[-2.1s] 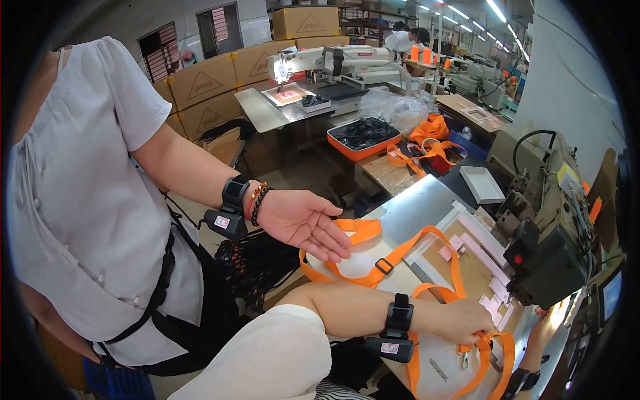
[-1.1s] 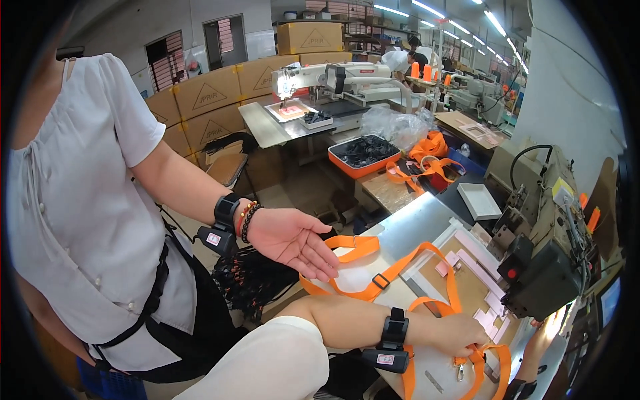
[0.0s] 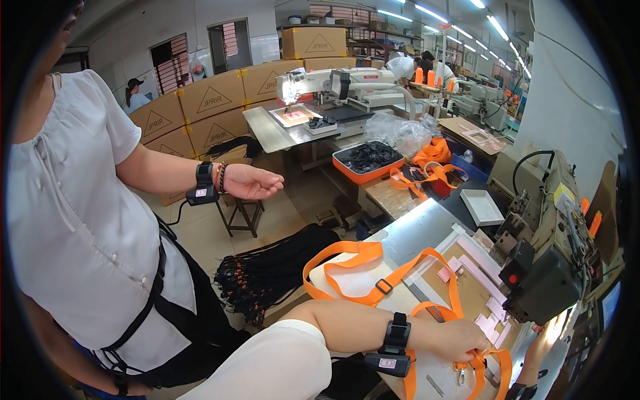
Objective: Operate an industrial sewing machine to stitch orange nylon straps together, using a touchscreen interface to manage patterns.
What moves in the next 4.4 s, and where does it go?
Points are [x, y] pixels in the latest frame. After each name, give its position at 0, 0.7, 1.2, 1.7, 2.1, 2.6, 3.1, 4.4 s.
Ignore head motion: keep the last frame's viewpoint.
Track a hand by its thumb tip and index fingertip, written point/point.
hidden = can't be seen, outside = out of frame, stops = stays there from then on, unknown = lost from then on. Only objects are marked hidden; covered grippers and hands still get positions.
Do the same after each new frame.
orange nylon strap with buckle and hooks: [478, 360] [480, 361] [478, 359] [468, 361] [465, 363] [462, 359] [458, 354] [456, 357]
left hand: [467, 357]/[467, 353] [469, 359]/[473, 354] [467, 357]/[471, 353] [461, 360]/[462, 355] [455, 360]/[458, 355] [453, 356]/[458, 351] [450, 350]/[455, 346] [448, 352]/[453, 346]
right hand: [553, 315]/[560, 303] [553, 317]/[563, 304] [554, 316]/[561, 305] [539, 312]/[545, 307] [545, 303]/[545, 297] [542, 296]/[546, 285] [541, 293]/[543, 285] [544, 297]/[555, 293]

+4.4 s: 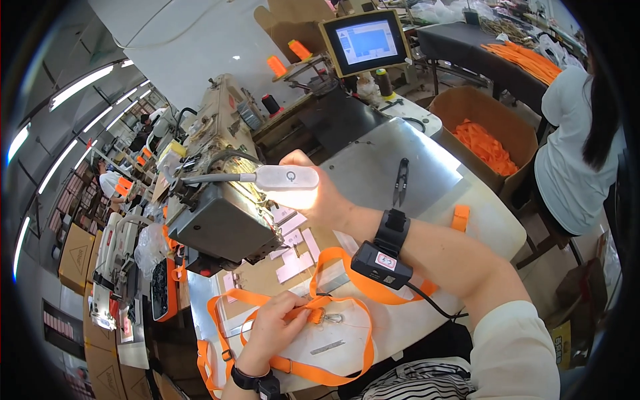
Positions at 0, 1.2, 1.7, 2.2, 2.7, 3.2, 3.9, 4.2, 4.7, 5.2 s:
orange nylon strap with buckle and hooks: [319, 302] [324, 309] [322, 291] [318, 302] [310, 279] [311, 287] [304, 289] [307, 286] [307, 287] [313, 287]
left hand: [307, 313]/[303, 306] [311, 320]/[309, 312] [304, 304]/[305, 292] [300, 303]/[308, 293] [295, 302]/[287, 293] [298, 302]/[299, 288] [292, 301]/[288, 280] [291, 304]/[289, 282] [301, 305]/[290, 287] [298, 305]/[288, 296]
right hand: [271, 195]/[275, 174] [287, 193]/[279, 168] [300, 204]/[302, 209] [328, 294]/[322, 288] [327, 275]/[325, 270] [331, 279]/[331, 280] [324, 279]/[306, 275] [323, 282]/[310, 274] [322, 285]/[311, 275] [313, 302]/[305, 281]

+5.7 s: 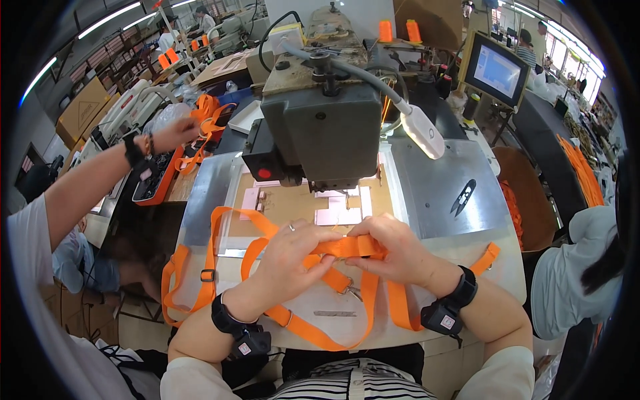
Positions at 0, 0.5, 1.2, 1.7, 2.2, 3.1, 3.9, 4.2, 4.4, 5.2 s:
orange nylon strap with buckle and hooks: [356, 246] [355, 247] [354, 247] [353, 250] [352, 247] [317, 228] [285, 208] [297, 195] [302, 202] [359, 238]
orange nylon strap with buckle and hooks: [208, 275] [208, 275] [208, 275] [208, 275] [208, 275] [208, 275] [203, 287] [169, 275] [196, 272] [196, 272]
left hand: [329, 258]/[337, 237] [334, 256]/[333, 236] [330, 247]/[334, 243] [332, 250]/[336, 245] [328, 251]/[335, 244] [287, 229]/[293, 216] [209, 263]/[200, 237] [217, 225]/[213, 203] [280, 203]/[280, 184] [330, 246]/[325, 241]
right hand: [351, 265]/[354, 239] [351, 263]/[354, 241] [349, 263]/[352, 239] [352, 263]/[349, 241] [352, 265]/[349, 239] [364, 229]/[361, 226] [461, 268]/[464, 250] [488, 236]/[489, 234] [491, 225]/[492, 225] [360, 247]/[362, 217]

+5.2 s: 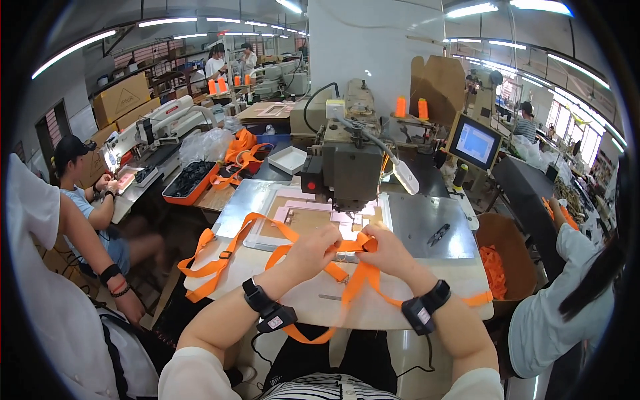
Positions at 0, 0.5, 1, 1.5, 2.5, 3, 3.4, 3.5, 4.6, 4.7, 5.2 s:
orange nylon strap with buckle and hooks: [358, 244] [361, 242] [381, 247] [388, 245] [388, 245] [388, 245] [388, 245] [388, 245] [388, 245] [388, 245] [377, 249]
orange nylon strap with buckle and hooks: [224, 256] [224, 256] [224, 256] [242, 258] [254, 237] [267, 240] [275, 238] [274, 236] [291, 240] [292, 239] [273, 246]
left hand: [336, 250]/[334, 243] [350, 241]/[350, 237] [225, 242]/[216, 240] [239, 260]/[245, 250] [255, 245]/[262, 243] [267, 256]/[269, 251] [267, 256]/[265, 237] [267, 255]/[265, 235] [274, 243]/[280, 242] [275, 244]/[282, 238] [251, 261]/[249, 248]
right hand: [357, 256]/[361, 235] [360, 251]/[362, 240] [391, 251]/[392, 236] [259, 254]/[250, 237] [262, 249]/[259, 237] [279, 242]/[270, 229] [284, 253]/[275, 238] [282, 250]/[277, 238] [303, 239]/[305, 248] [305, 239]/[305, 245] [392, 247]/[388, 243]

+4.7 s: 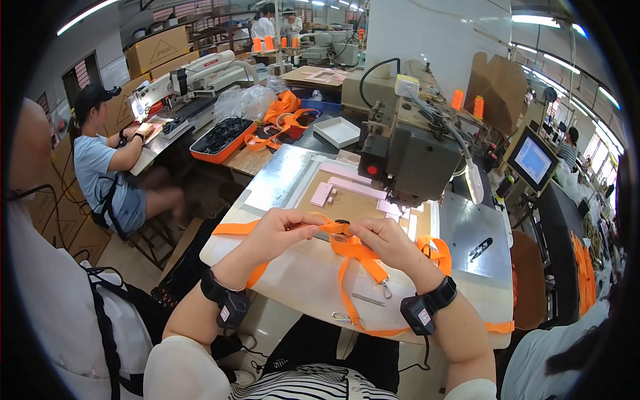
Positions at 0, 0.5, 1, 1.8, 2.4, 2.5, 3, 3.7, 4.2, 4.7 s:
orange nylon strap with buckle and hooks: [432, 249] [419, 251] [409, 239] [406, 238] [342, 217] [338, 218] [345, 232] [366, 233] [270, 273] [270, 273]
orange nylon strap with buckle and hooks: [339, 229] [313, 230] [289, 257] [289, 257] [289, 257] [289, 257] [289, 257] [289, 323] [282, 328] [304, 328]
left hand: [315, 229]/[324, 223] [283, 242]/[283, 227] [393, 251]/[402, 230] [377, 241]/[378, 235] [279, 205]/[287, 197] [260, 209]/[266, 201] [205, 237]/[205, 230] [268, 312]/[270, 313] [268, 338]/[267, 339] [292, 344]/[292, 340]
right hand: [351, 229]/[348, 234] [438, 253]/[434, 248] [418, 254]/[418, 252] [416, 248]/[416, 244] [476, 326]/[482, 304] [478, 330]/[485, 311] [480, 300]/[487, 295] [468, 271]/[477, 254] [277, 289]/[271, 249] [246, 257]/[243, 235]

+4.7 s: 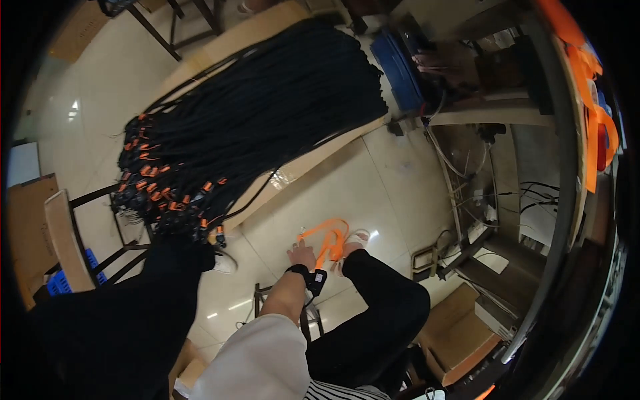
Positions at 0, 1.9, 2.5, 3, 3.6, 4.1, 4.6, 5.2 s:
orange nylon strap with buckle and hooks: outside outside [511, 384] outside outside stops
orange nylon strap with buckle and hooks: [330, 240] hidden outside outside outside outside outside outside
left hand: [309, 259]/[309, 250] [344, 347]/[345, 332] outside outside outside outside outside outside
right hand: [458, 343]/[491, 284] outside [484, 397]/[491, 390] outside outside/[487, 396] outside outside outside

